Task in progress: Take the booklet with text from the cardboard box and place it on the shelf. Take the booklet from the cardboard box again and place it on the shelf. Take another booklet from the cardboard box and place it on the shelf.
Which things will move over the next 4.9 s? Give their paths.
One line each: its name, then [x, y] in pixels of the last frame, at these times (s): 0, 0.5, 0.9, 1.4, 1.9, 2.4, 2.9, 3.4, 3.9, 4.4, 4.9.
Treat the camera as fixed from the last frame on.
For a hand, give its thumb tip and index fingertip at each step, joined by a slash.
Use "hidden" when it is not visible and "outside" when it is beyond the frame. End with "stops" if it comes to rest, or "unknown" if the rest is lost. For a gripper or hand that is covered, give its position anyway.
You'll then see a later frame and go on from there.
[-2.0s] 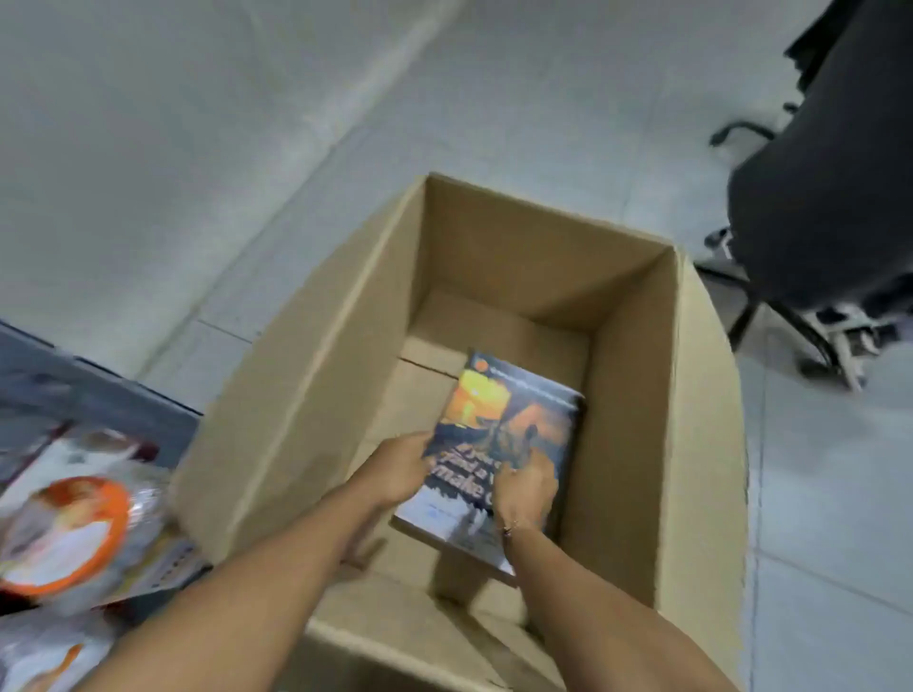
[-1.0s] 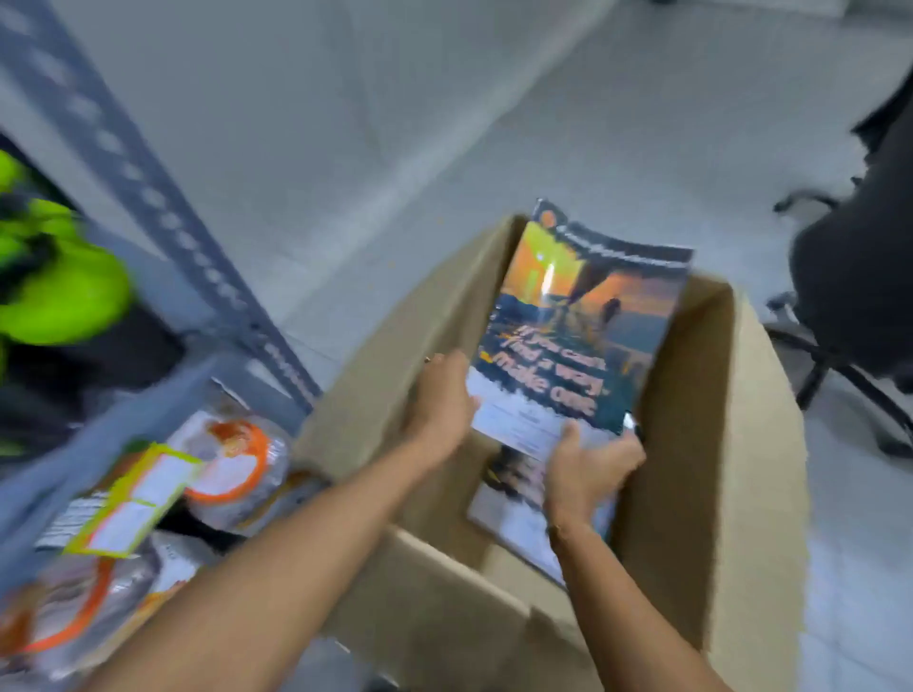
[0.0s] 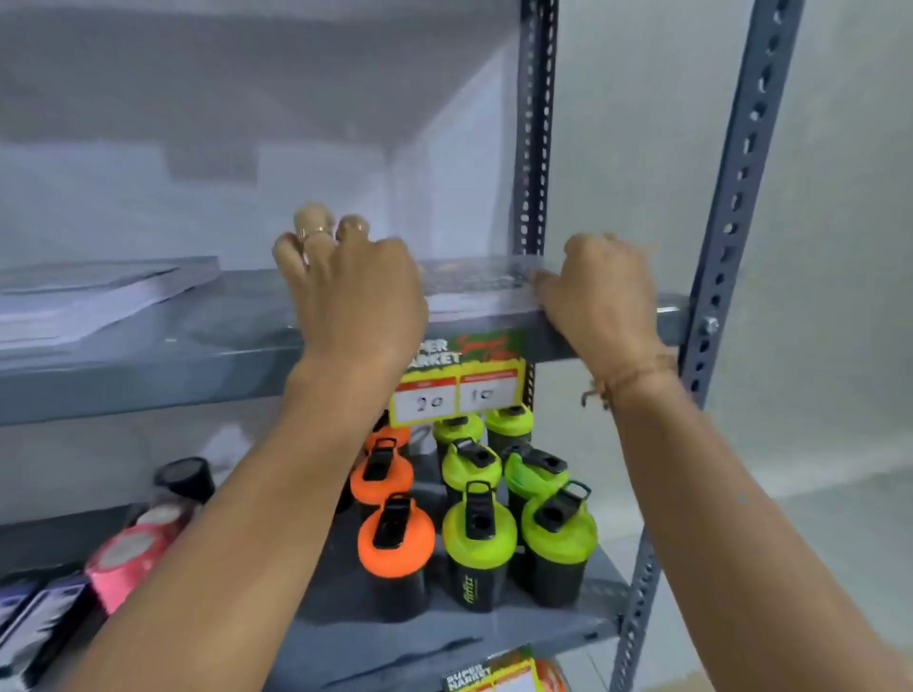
dark sunset booklet "If you can't find a way, make one": [478, 281] hidden hidden hidden [454, 312] [454, 312] hidden hidden hidden hidden hidden
dark sunset booklet "If you can't find a way, make one": outside outside outside outside outside [445, 285] [460, 309] hidden hidden hidden hidden
colorful booklet "Present is a gift, open it": hidden hidden hidden outside hidden hidden hidden outside outside outside [481, 110]
left hand: [390, 271]/[380, 262] outside outside outside [638, 467]/[606, 405] [348, 283]/[360, 278] [709, 461]/[722, 453] outside outside outside/[804, 688] [371, 252]/[342, 212]
right hand: [550, 259]/[565, 261] outside outside outside [897, 535]/outside [539, 266]/[537, 266] [832, 536]/[827, 511] outside outside outside [596, 204]/[628, 176]

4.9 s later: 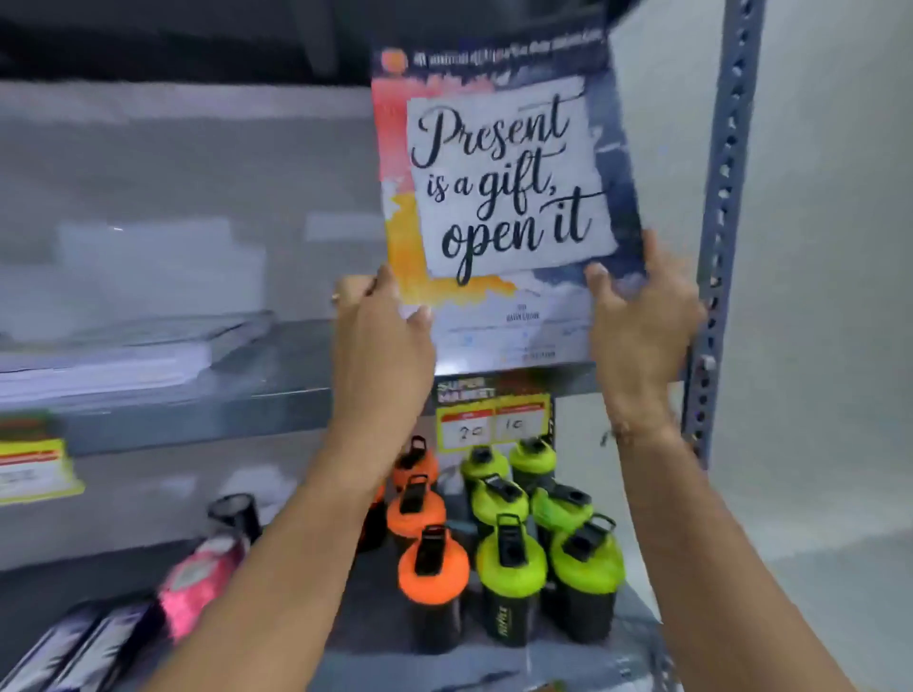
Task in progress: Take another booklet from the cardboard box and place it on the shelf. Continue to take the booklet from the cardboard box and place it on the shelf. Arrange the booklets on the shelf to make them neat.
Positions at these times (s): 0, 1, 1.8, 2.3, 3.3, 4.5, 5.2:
colorful booklet "Present is a gift, open it": [506, 200] hidden hidden [562, 365] [492, 337] stops
colorful booklet "Present is a gift, open it": outside outside outside [872, 423] [493, 308] [481, 309] [482, 310]
left hand: [420, 306]/[395, 275] outside outside [682, 521]/[646, 462] [440, 335]/[433, 334] [409, 338]/[401, 325] [414, 348]/[399, 321]
right hand: [599, 265]/[623, 242] outside outside outside [554, 332]/[569, 352] [576, 328]/[568, 310] [576, 334]/[581, 310]

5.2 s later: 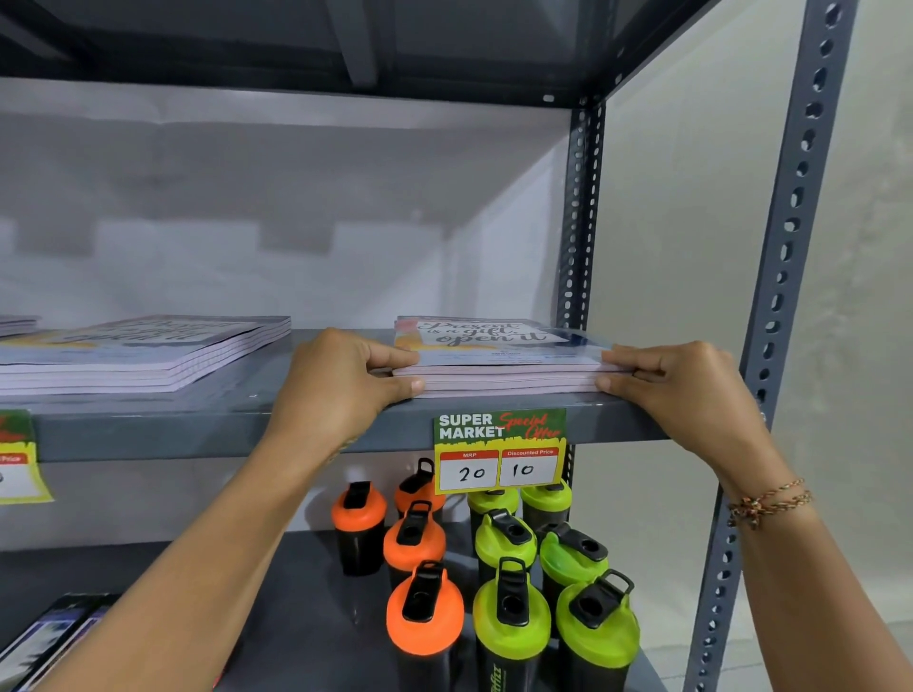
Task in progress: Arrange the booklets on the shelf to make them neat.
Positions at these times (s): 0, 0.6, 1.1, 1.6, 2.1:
right hand: [603, 372]/[611, 346] [622, 370]/[629, 346] [626, 366]/[626, 344] [628, 363]/[630, 346] [629, 357]/[627, 345]

